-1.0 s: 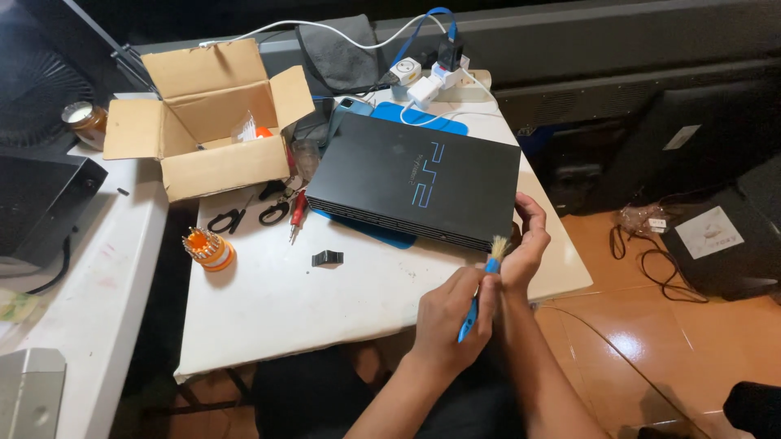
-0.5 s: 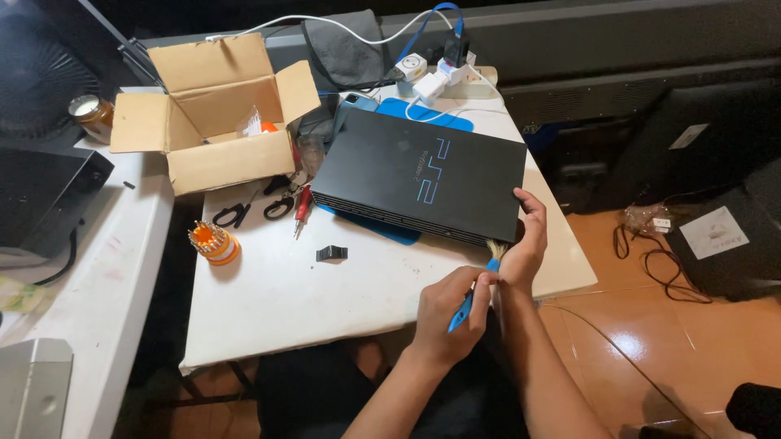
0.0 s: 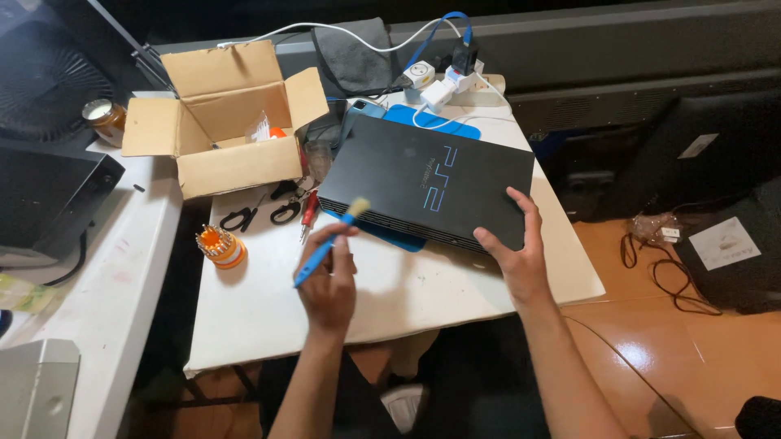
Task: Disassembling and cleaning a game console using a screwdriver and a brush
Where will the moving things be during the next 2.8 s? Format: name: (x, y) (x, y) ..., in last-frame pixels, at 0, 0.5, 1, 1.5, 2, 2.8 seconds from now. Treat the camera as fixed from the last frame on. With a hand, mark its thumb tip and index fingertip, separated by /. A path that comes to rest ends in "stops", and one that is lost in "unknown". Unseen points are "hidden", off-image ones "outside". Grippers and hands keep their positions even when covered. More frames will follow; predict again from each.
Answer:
black PS2 game console: (426, 182) (423, 181) (429, 153) (427, 160) stops
blue-handled brush: (330, 244) (300, 205) (323, 217) (418, 241) (450, 235) (463, 241)
left hand: (340, 238)/(348, 227) (306, 200)/(312, 186) (326, 208)/(333, 193) (423, 232)/(426, 244) (459, 221)/(459, 244) (478, 239)/(478, 245)
right hand: (474, 231)/(511, 189) (495, 239)/(496, 197) (506, 188)/(534, 145) (503, 208)/(532, 164) (501, 212)/(531, 168) (507, 209)/(532, 169)

